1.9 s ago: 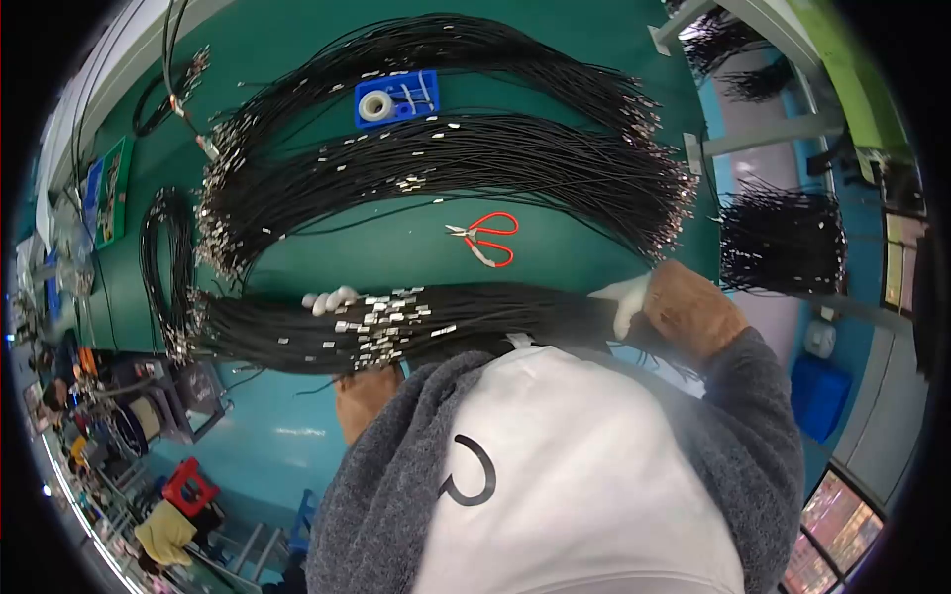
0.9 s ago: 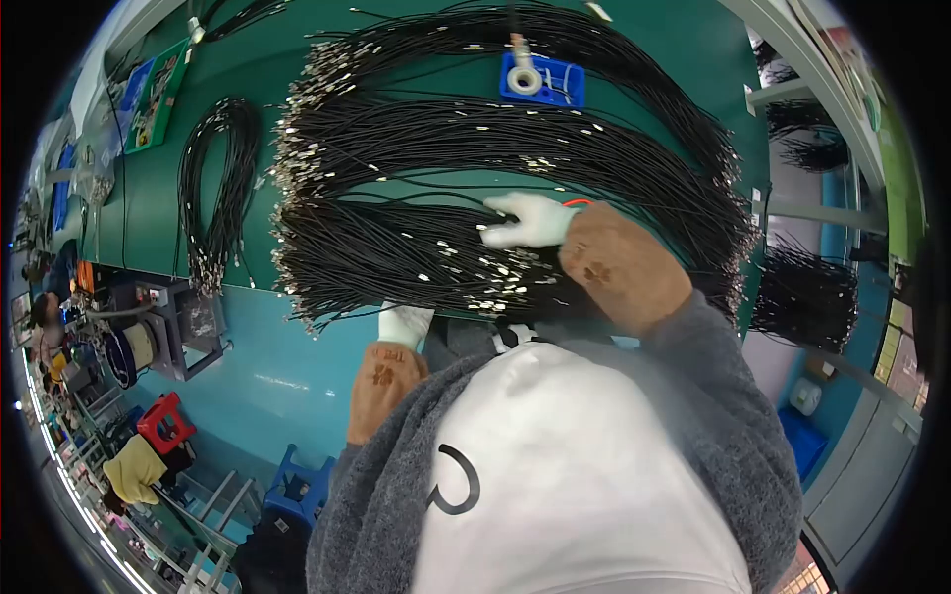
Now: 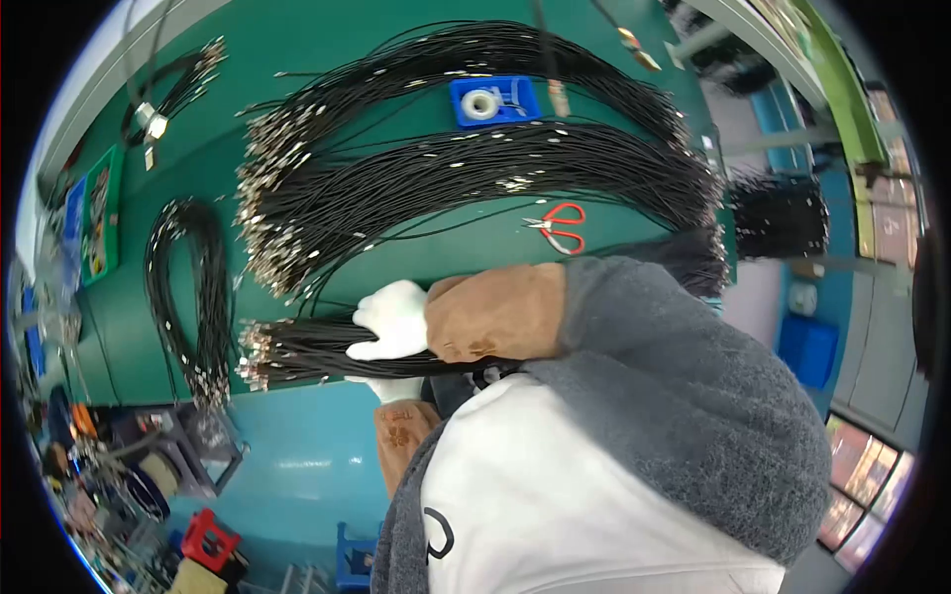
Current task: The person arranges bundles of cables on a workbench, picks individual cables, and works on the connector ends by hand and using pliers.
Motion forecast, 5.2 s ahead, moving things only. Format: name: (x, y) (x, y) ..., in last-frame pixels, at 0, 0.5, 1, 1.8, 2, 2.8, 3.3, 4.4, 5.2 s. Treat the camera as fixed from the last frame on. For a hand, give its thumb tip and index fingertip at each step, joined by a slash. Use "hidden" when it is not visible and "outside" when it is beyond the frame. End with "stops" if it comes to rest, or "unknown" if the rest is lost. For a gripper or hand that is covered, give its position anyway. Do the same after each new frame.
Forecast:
large bundle of black cables: (431, 349) (522, 270) (466, 341) (436, 358) (426, 368) (555, 292) (554, 294) (568, 280) (593, 299)
left hand: (348, 359)/(373, 317) (379, 309)/(397, 302) (385, 338)/(389, 328) (337, 332)/(339, 333) (339, 350)/(349, 338) (522, 321)/(508, 268) (540, 335)/(555, 260) (581, 331)/(608, 312) (653, 225)/(648, 218)
right hand: (361, 345)/(375, 320) (409, 319)/(400, 278) (410, 308)/(404, 275) (366, 333)/(347, 307) (351, 346)/(332, 319) (594, 332)/(598, 339) (597, 299)/(591, 333) (628, 324)/(602, 318) (692, 298)/(686, 297)

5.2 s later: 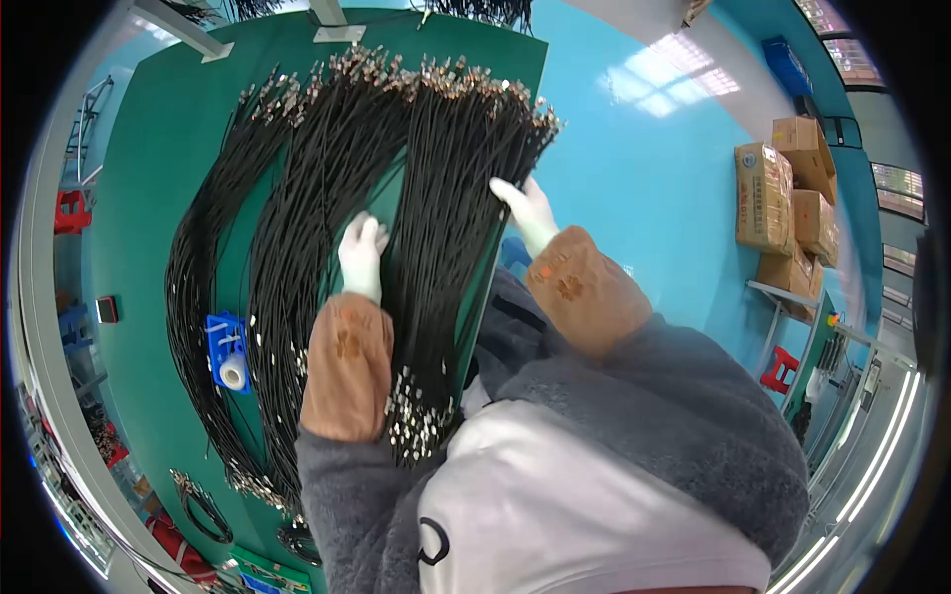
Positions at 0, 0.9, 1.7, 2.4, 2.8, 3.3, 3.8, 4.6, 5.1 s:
large bundle of black cables: (425, 356) (431, 288) (446, 274) (450, 287) (389, 373) (406, 383) (396, 379) stops
left hand: (371, 221)/(367, 212) (366, 130)/(399, 133) (364, 119)/(382, 111) (459, 144)/(408, 128) (437, 338)/(368, 324) (439, 415)/(383, 408) (477, 376)/(469, 370) (467, 380)/(468, 377) (495, 457)/(494, 460)
right hand: (502, 185)/(505, 175) (494, 167)/(496, 160) (487, 149)/(483, 156) (447, 134)/(463, 146) (459, 184)/(456, 162) (446, 311)/(388, 298) (436, 355)/(379, 350) (436, 366)/(389, 369) (458, 385)/(454, 381)

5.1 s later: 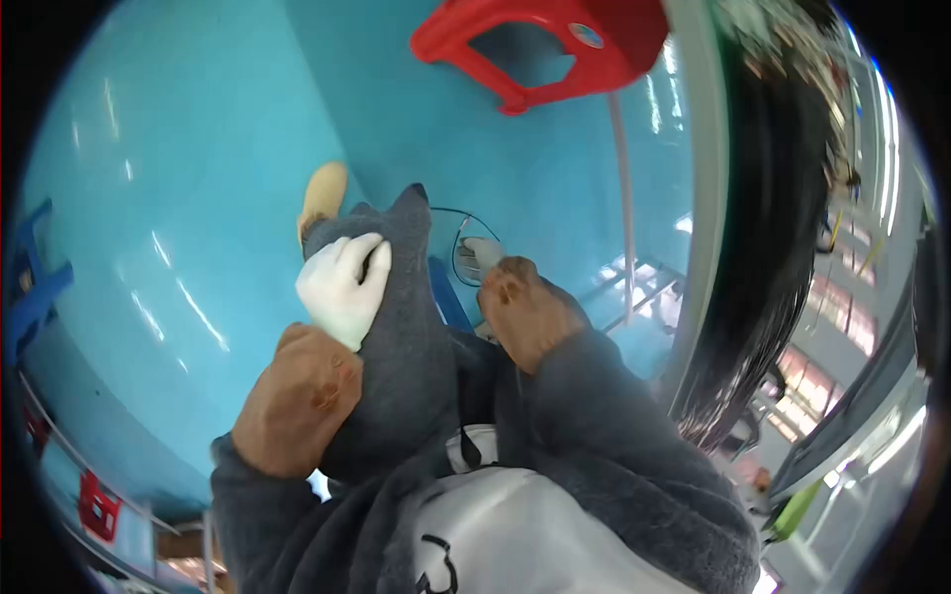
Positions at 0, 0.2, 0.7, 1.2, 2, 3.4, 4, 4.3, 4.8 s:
single black cable: (473, 218) (473, 218) (479, 235) (486, 224) hidden (592, 303) (572, 282) (550, 314) (485, 367)
left hand: (376, 248)/(377, 242) (297, 271)/(294, 261) (290, 286)/(288, 269) (335, 280)/(335, 273) (506, 332)/(494, 319) (754, 473)/(735, 477) (876, 473)/(876, 469) (901, 424)/(896, 421) unknown
right hand: (463, 243)/(465, 238) (439, 234)/(441, 239) (381, 204)/(376, 211) (480, 309)/(467, 307) (724, 433)/(728, 425) (720, 501)/(700, 508) (650, 491)/(644, 489) (580, 532)/(573, 529) (550, 526)/(546, 523)

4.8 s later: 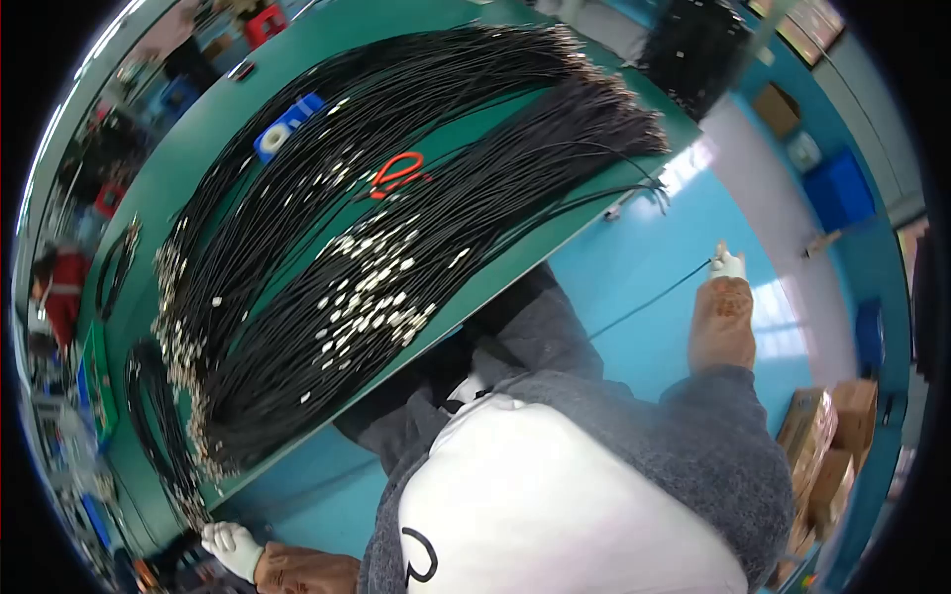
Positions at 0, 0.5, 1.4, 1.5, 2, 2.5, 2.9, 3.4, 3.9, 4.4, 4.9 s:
single black cable: (498, 386) (408, 366) (384, 319) (375, 317) (367, 325) (375, 328) (372, 317) (385, 317) (386, 317) (352, 275) hidden
left hand: (186, 529)/(187, 518) (182, 385)/(188, 348) (373, 253)/(383, 260) (352, 246)/(362, 254) (330, 250)/(341, 252) (340, 253)/(363, 258) (345, 247)/(359, 242) (379, 271)/(382, 265) (375, 267)/(388, 266) (356, 271)/(357, 266) unknown
right hand: (718, 242)/(720, 239) (638, 95)/(589, 51) (381, 230)/(384, 239) (382, 250)/(385, 260) (400, 272)/(402, 272) (380, 272)/(389, 281) (372, 245)/(382, 257) (360, 231)/(373, 245) (358, 230)/(371, 244) (350, 255)/(341, 252) (357, 207)/(344, 194)

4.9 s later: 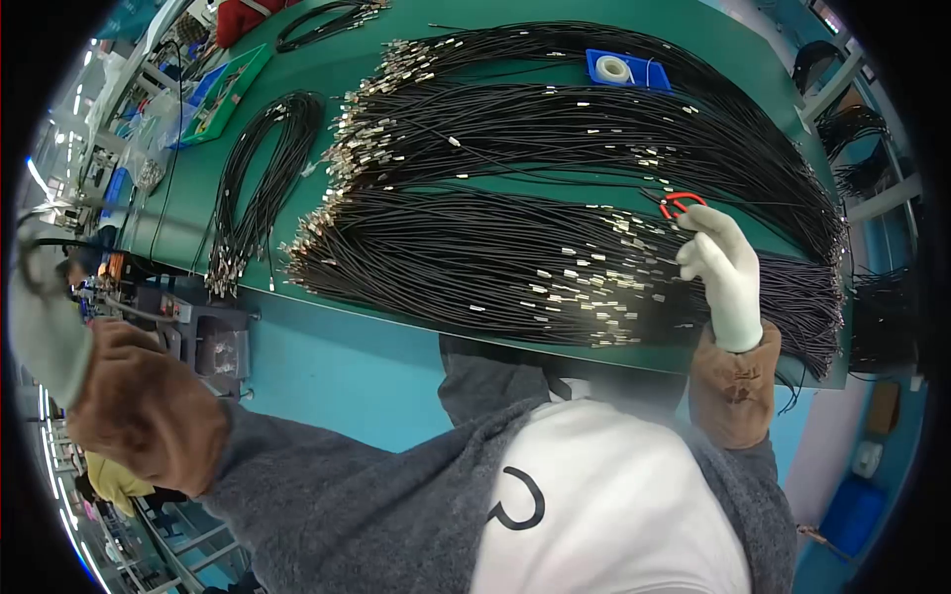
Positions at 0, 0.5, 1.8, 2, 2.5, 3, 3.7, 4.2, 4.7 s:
single black cable: (67, 245) (258, 152) hidden hidden hidden hidden hidden hidden hidden
single black cable: hidden hidden (733, 336) (750, 342) (782, 305) (699, 278) (637, 383) (646, 458) (619, 361)
right hand: (700, 241)/(691, 212) (733, 271)/(729, 251) (763, 368)/(746, 328) (806, 365)/(790, 344) (886, 338)/(865, 317) (844, 360)/(836, 345) (834, 415)/(829, 405) (861, 349)/(852, 329) (657, 342)/(652, 357)

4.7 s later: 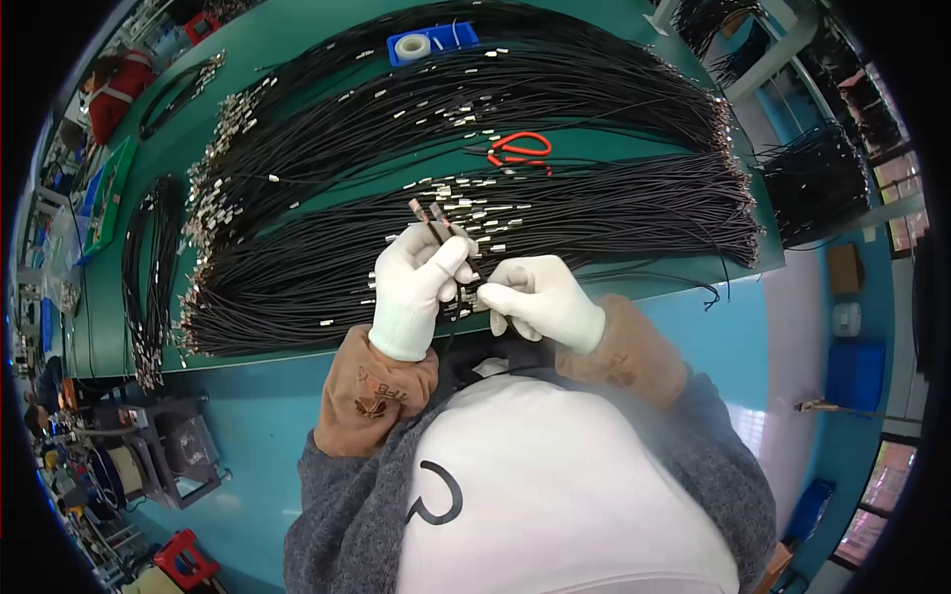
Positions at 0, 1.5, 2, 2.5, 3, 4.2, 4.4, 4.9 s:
single black cable: (453, 327) (480, 333) (477, 301) (470, 162) hidden hidden hidden hidden
single black cable: hidden hidden hidden hidden hidden (540, 216) (533, 187) (549, 209)
left hand: (454, 243)/(456, 231) (491, 259)/(505, 266) (132, 212)/(151, 205) (170, 188)/(170, 185) (356, 241)/(361, 229) (390, 206)/(398, 196) (256, 237)/(252, 214) (379, 249)/(385, 240)
right hand: (487, 294)/(491, 311) (500, 217)/(499, 233) (815, 112)/(801, 103) (723, 78)/(710, 71) (691, 177)/(668, 166) (597, 249)/(559, 240) (645, 199)/(609, 183) (811, 164)/(788, 144)

